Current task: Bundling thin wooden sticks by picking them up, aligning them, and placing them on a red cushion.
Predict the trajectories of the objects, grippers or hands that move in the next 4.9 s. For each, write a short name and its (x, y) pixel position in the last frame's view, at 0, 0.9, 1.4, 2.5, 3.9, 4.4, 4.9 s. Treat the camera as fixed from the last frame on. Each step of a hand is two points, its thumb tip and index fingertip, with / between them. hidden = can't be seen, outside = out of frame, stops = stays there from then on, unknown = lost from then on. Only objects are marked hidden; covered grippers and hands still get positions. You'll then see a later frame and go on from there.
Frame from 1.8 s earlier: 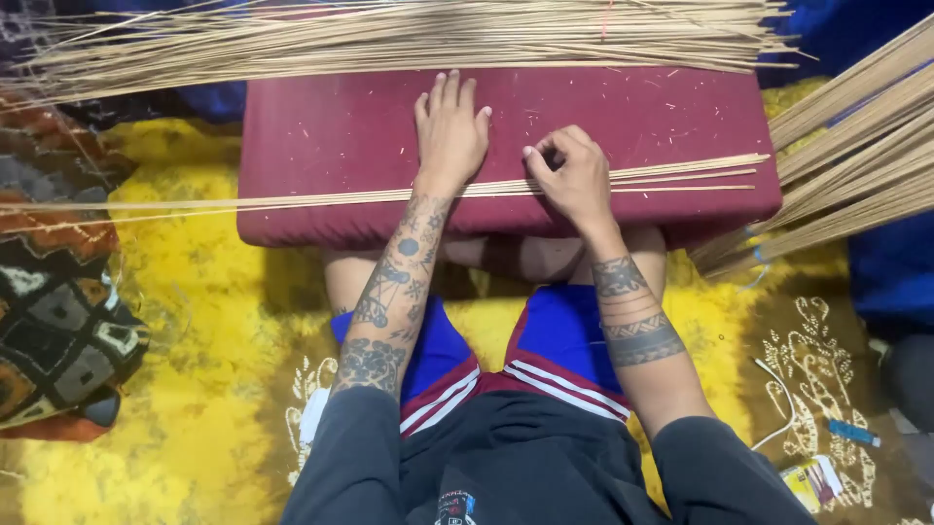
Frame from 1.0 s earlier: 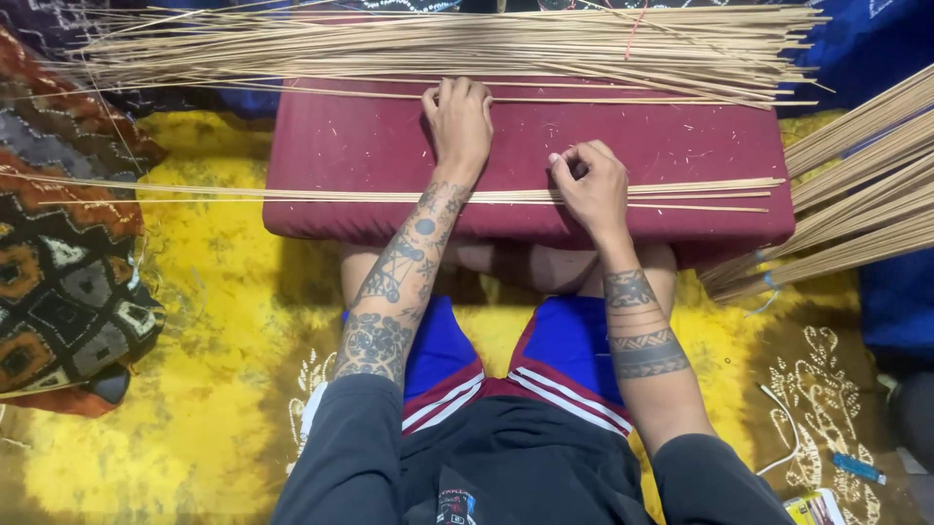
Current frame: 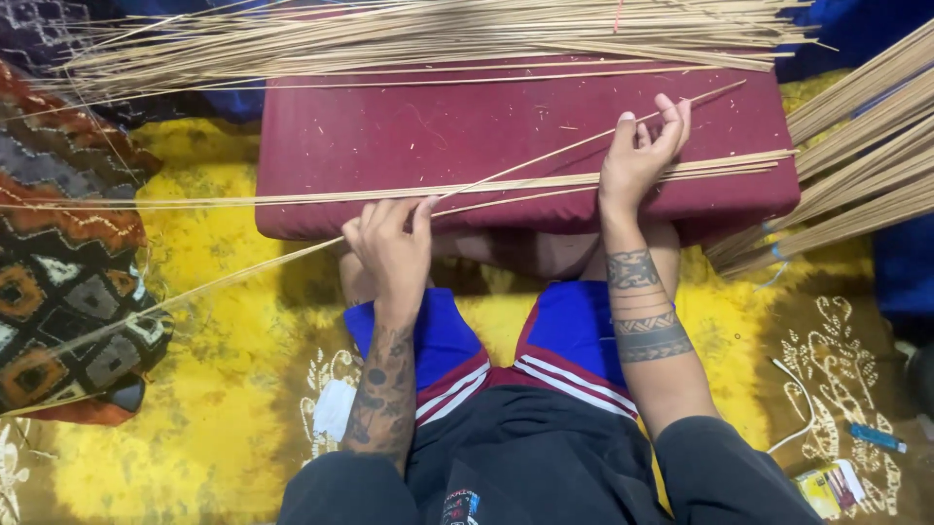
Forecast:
thin wooden stick: (409, 213) (461, 201) (443, 178) (468, 167) (393, 238) (392, 227) (400, 220)
thin wooden stick: (416, 216) (395, 220) (408, 242) stops
left hand: (434, 200)/(425, 205) (480, 195)/(474, 193) (466, 169)/(464, 177) (458, 179)/(465, 183) (463, 195)/(470, 192) (464, 185)/(470, 188) (463, 179)/(470, 186)
right hand: (626, 118)/(660, 99) (543, 125)/(601, 82) (526, 106)/(524, 103) (493, 133)/(496, 136) (541, 109)/(537, 99) (497, 131)/(499, 127) (503, 125)/(506, 152)

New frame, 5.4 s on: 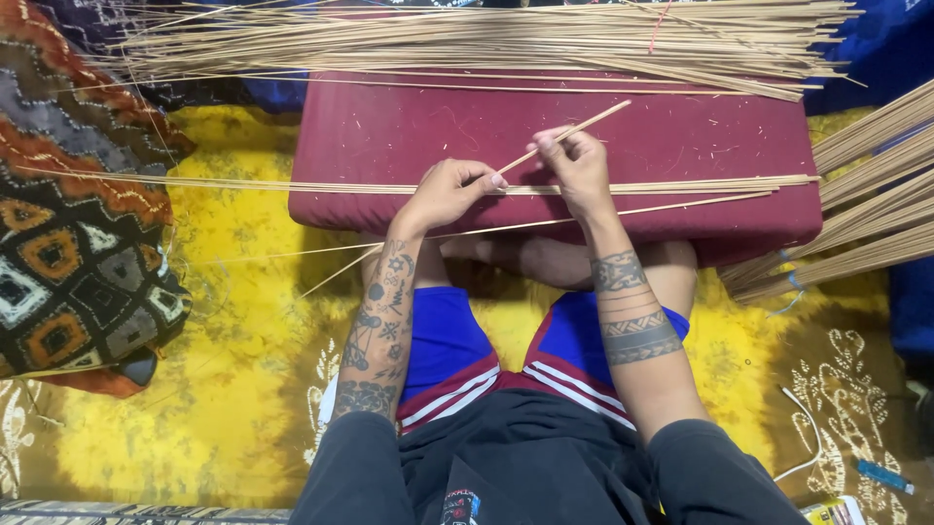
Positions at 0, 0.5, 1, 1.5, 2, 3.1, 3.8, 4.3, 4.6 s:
thin wooden stick: (452, 203) (474, 189) (506, 173) (528, 154) (546, 142) (566, 131) (563, 133) (572, 133) (555, 140)
left hand: (503, 177)/(508, 184) (502, 176)/(508, 184) (502, 178)/(508, 183) (503, 179)/(509, 185) (503, 178)/(508, 183) (506, 183)/(508, 186) (509, 185)/(513, 185) (508, 190)/(513, 183) (502, 208)/(500, 195)
right hand: (537, 136)/(535, 134) (533, 139)/(538, 125) (572, 120)/(559, 134) (541, 135)/(543, 133) (536, 143)/(547, 114) (565, 125)/(566, 131) (538, 141)/(541, 132) (549, 132)/(549, 141) (561, 123)/(563, 141)

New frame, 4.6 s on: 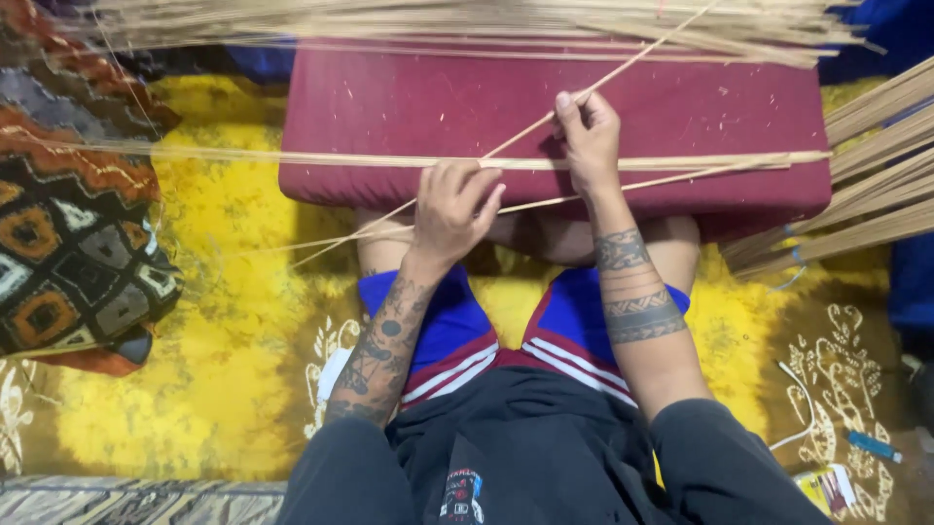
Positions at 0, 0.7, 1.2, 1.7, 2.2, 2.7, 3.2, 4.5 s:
thin wooden stick: (555, 112) (563, 85) (590, 130) (555, 152) (474, 152) (482, 158) (484, 142) (466, 141)
thin wooden stick: (450, 219) (439, 161) stops
left hand: (498, 185)/(496, 171) (491, 175)/(493, 172) (498, 150)/(479, 115) (352, 122)/(357, 109) (267, 142)/(269, 134) (258, 162)/(233, 155) (456, 138)/(442, 105) (573, 197)/(563, 142)
right hand: (561, 95)/(562, 114) (553, 79)/(551, 89) (591, 122)/(589, 132) (551, 156)/(559, 146) (608, 153)/(583, 172) (748, 183)/(777, 174) (849, 173)/(902, 161) (794, 158)/(817, 166)

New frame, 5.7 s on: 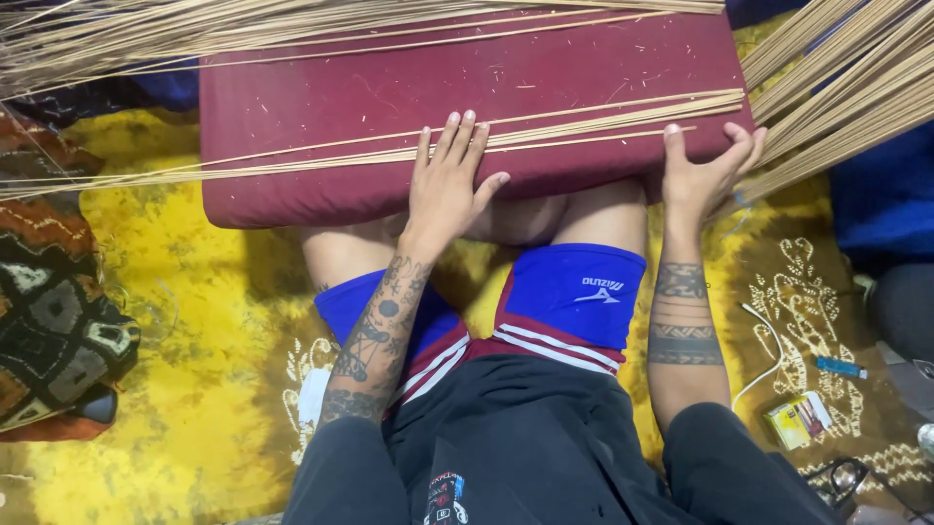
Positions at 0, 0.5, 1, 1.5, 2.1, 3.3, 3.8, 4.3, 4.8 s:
left hand: (507, 176)/(484, 124) (507, 177)/(485, 124) (508, 178)/(485, 124) (508, 177)/(486, 123) (508, 175)/(487, 125) (506, 173)/(496, 132) (481, 152)/(481, 143) stops
right hand: (674, 128)/(724, 130) (718, 109)/(753, 92) (719, 100)/(750, 85) (720, 100)/(743, 82) (729, 120)/(744, 108) (651, 117)/(661, 86) (635, 121)/(640, 98) (711, 118)/(710, 87) (737, 114)/(754, 76)

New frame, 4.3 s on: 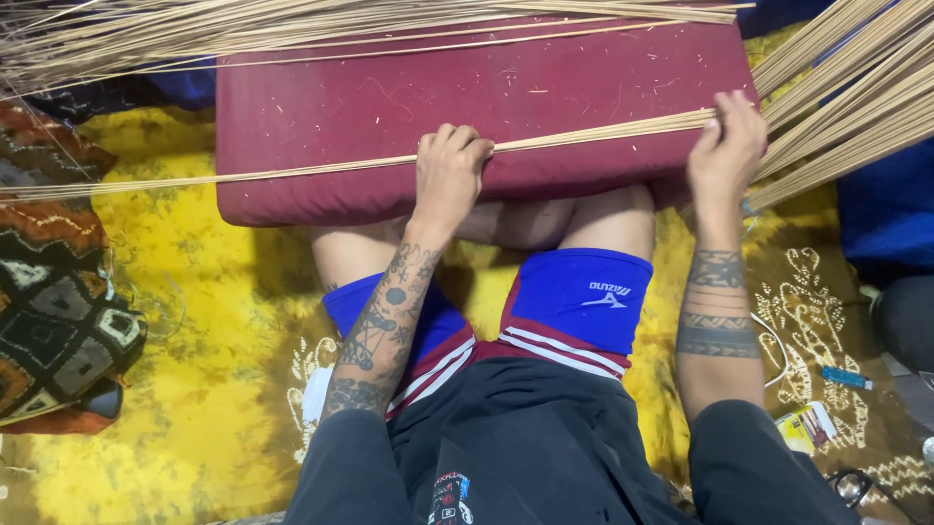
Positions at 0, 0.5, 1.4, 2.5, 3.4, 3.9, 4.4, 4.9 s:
thin wooden stick: (355, 54) (355, 54) (355, 54) (355, 54) (355, 54) (355, 54) (413, 82) (547, 87)
small bundle of thin wooden sticks: (384, 162) (381, 163) (378, 161) (377, 159) (381, 146) (371, 148) stops
left hand: (488, 150)/(490, 145) (485, 152)/(488, 149) (486, 151)/(489, 149) (457, 153)/(457, 154) (473, 143)/(477, 141) (467, 95)/(438, 59) (422, 83)/(424, 93) (410, 73)/(406, 56)
right hand: (720, 125)/(719, 94) (746, 121)/(763, 83) (672, 113)/(704, 87) (543, 150)/(537, 125) (560, 120)/(563, 97) (496, 153)/(508, 111) (507, 124)/(518, 97) (583, 78)/(566, 83)

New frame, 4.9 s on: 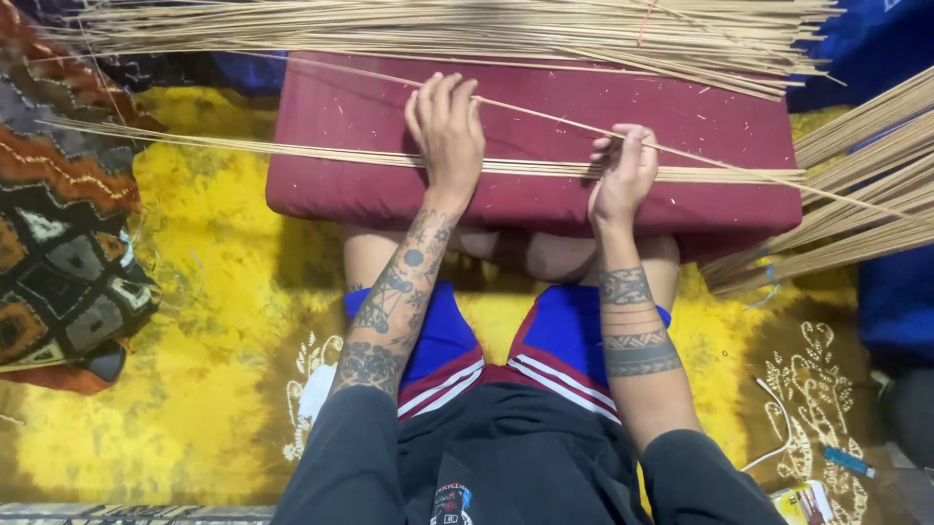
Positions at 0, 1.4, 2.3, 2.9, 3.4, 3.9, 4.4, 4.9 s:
thin wooden stick: (598, 131) (638, 195) (636, 185) (630, 180) (621, 172) (606, 163) (591, 158) (572, 140)
left hand: (475, 100)/(474, 84) (476, 103)/(481, 95) (397, 86)/(398, 82) (425, 91)/(430, 84) (445, 93)/(446, 71) (426, 115)/(438, 99) (367, 140)/(367, 123) (248, 183)/(246, 172)
right hand: (639, 129)/(621, 131) (572, 157)/(566, 156) (566, 162)/(560, 154) (561, 159)/(556, 150) (563, 153)/(558, 143) (567, 151)/(566, 145) (572, 152)/(569, 143) (589, 140)/(586, 133)

